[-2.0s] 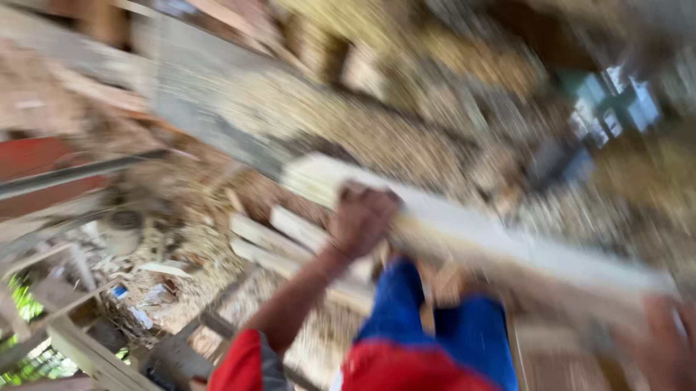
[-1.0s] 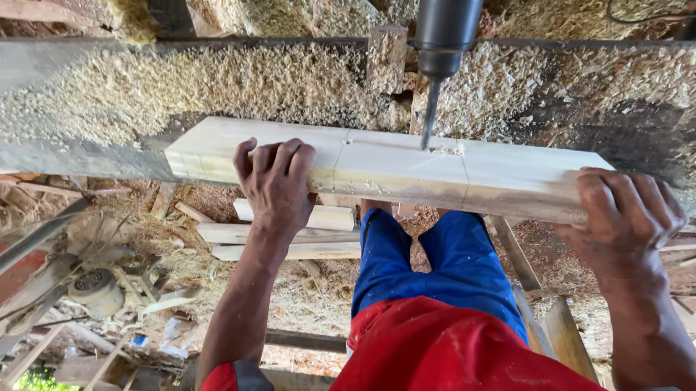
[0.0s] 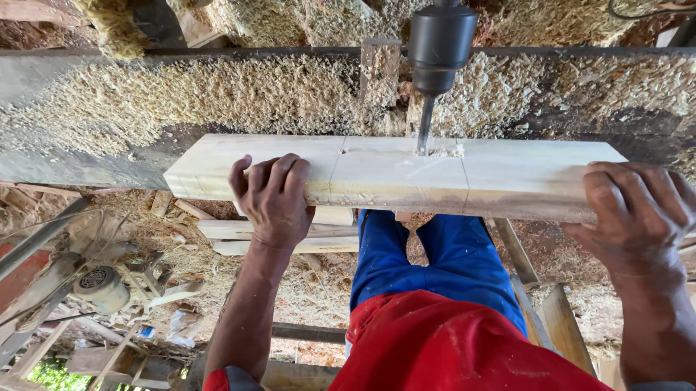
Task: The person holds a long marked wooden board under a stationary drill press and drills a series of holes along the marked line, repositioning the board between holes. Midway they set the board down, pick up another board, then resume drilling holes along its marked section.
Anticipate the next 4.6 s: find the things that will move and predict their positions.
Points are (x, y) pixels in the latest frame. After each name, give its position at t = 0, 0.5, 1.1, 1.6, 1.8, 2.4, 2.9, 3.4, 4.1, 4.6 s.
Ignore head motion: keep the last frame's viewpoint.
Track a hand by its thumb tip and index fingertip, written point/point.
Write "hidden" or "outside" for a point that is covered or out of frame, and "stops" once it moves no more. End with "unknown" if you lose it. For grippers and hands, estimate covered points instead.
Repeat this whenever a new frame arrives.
long pale wooden board with pencil marks: (391, 174) (393, 169) (391, 170) (401, 179) (399, 178) (404, 179) (404, 180) (405, 179) stops
left hand: (294, 171)/(304, 164) (300, 179)/(305, 162) (307, 180)/(305, 162) (296, 176)/(311, 166) (300, 176)/(314, 165) (307, 181)/(316, 173) (313, 193)/(318, 178) (314, 189)/(319, 180) (311, 174)/(316, 172) (309, 175)/(316, 171)
right hand: (564, 201)/(591, 179) (582, 206)/(601, 167) (576, 205)/(590, 181) (569, 216)/(588, 180) (570, 213)/(591, 180) (575, 190)/(595, 167) (579, 202)/(600, 158) (573, 198)/(602, 158) (566, 195)/(600, 169) (580, 195)/(602, 161)

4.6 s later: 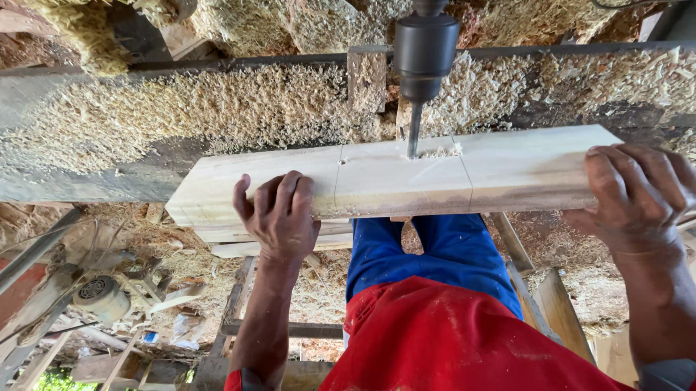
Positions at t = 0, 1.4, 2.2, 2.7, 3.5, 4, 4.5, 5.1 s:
left hand: (299, 183)/(306, 180) (265, 189)/(265, 168) (253, 178)/(242, 171) (248, 179)/(245, 181) (255, 184)/(249, 190) (260, 177)/(247, 182) (252, 171)/(244, 176) (271, 174)/(244, 174)
right hand: (570, 190)/(590, 157) (558, 205)/(576, 185) (557, 195)/(587, 171) (566, 188)/(591, 160) (578, 191)/(597, 153) (568, 180)/(600, 156) (564, 187)/(602, 160) (566, 185)/(601, 152)

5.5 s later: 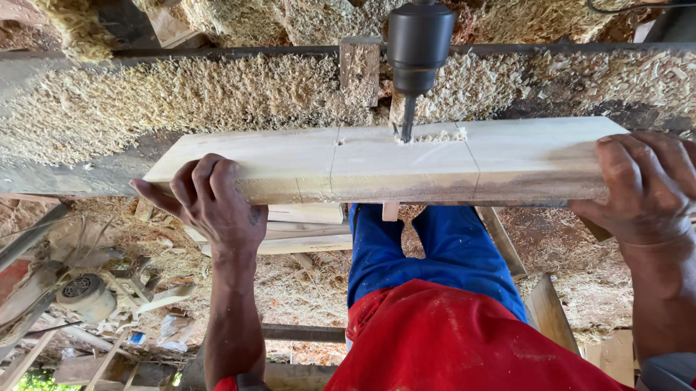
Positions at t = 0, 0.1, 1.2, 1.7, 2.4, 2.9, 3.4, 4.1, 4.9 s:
long pale wooden board with pencil marks: (394, 164) (395, 162) (403, 180) (405, 179) (406, 173) (406, 167) (406, 186) (414, 181) (415, 181)
left hand: (255, 171)/(232, 164) (256, 167)/(229, 157) (261, 166)/(269, 167) (265, 173)/(270, 172) (265, 176)/(268, 170) (264, 167)/(263, 159) (270, 164)/(273, 162) (279, 176)/(282, 171) (280, 179)/(282, 175)
right hand: (573, 188)/(600, 146) (569, 176)/(602, 140) (562, 192)/(594, 175) (560, 205)/(595, 174) (569, 197)/(600, 166) (577, 201)/(607, 157) (566, 206)/(587, 189) (577, 210)/(603, 177) (581, 222)/(604, 176)

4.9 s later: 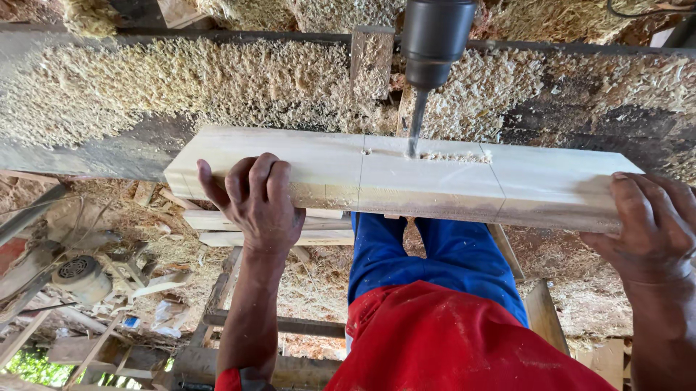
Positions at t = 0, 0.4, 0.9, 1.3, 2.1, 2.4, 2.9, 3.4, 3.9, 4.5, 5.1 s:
long pale wooden board with pencil marks: (420, 177) (421, 173) (424, 168) (424, 160) (418, 139) (424, 178) (427, 179) (432, 178) (433, 176) (434, 170) (433, 183)
left hand: (280, 168)/(282, 164) (279, 160)/(283, 161) (277, 153)/(283, 155) (276, 144)/(280, 145) (279, 133)/(274, 115) (310, 172)/(294, 156) (241, 164)/(226, 157) (247, 173)/(230, 165) (247, 157)/(228, 162) (259, 151)/(226, 148) (257, 172)/(238, 166)
right hand: (589, 227)/(618, 181) (587, 210)/(622, 177) (592, 216)/(626, 172) (591, 190)/(632, 164) (573, 163)/(618, 157) (574, 205)/(602, 185) (565, 186)/(589, 186) (547, 191)/(594, 183) (561, 192)/(597, 186) (549, 192)/(594, 185) (553, 193)/(596, 192)

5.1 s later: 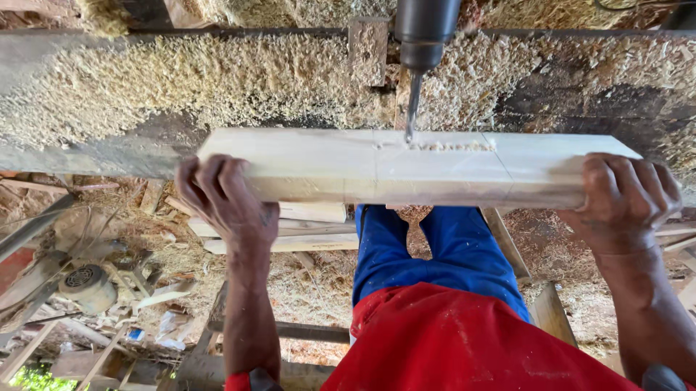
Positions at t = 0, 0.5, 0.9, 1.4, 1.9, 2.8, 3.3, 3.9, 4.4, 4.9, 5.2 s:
long pale wooden board with pencil marks: (433, 168) (441, 165) (443, 167) (443, 164) (443, 158) (450, 173) (453, 165) (454, 168) (454, 164) (454, 156) (453, 154)
left hand: (259, 166)/(240, 156) (263, 173)/(247, 163) (271, 175)/(249, 164) (250, 157)/(247, 156) (267, 140)/(244, 139) (280, 189)/(264, 173) (281, 171)/(261, 166) (282, 179)/(264, 168) (291, 165)/(262, 160) (298, 151)/(256, 144) (280, 141)/(252, 135)
right hand: (553, 176)/(596, 173) (551, 178)/(605, 165) (562, 177)/(606, 171) (554, 186)/(605, 173) (548, 184)/(598, 173) (565, 180)/(610, 173) (560, 180)/(614, 168) stops

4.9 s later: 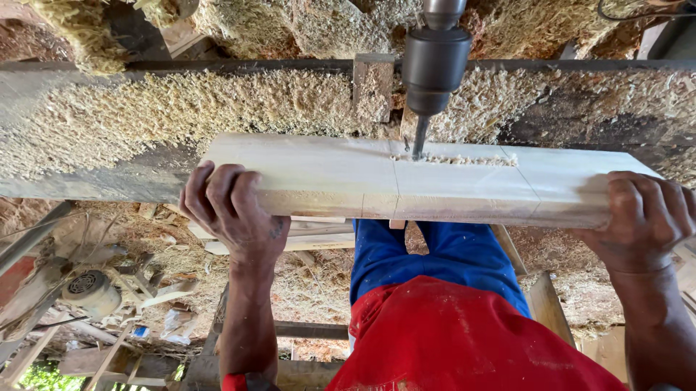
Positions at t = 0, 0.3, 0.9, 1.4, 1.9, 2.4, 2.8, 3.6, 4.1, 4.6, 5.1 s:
long pale wooden board with pencil marks: (457, 182) (456, 180) (465, 190) (467, 193) (466, 192) (464, 190) (460, 182) (476, 188) (476, 186) (469, 187) (468, 187)
left hand: (298, 180)/(256, 178) (279, 167)/(251, 168) (286, 209)/(275, 201) (292, 210)/(278, 203) (289, 202)/(274, 199) (305, 192)/(271, 190) (285, 176)/(259, 171) (295, 199)/(284, 194) (294, 195)/(280, 188) (297, 199)/(279, 192) (288, 198)/(277, 193)
right hand: (553, 208)/(615, 187) (560, 199)/(615, 190) (579, 197)/(624, 186) (577, 200)/(624, 192) (566, 205)/(625, 199) (564, 207)/(623, 195) (558, 209)/(618, 192) (584, 197)/(635, 191) stops

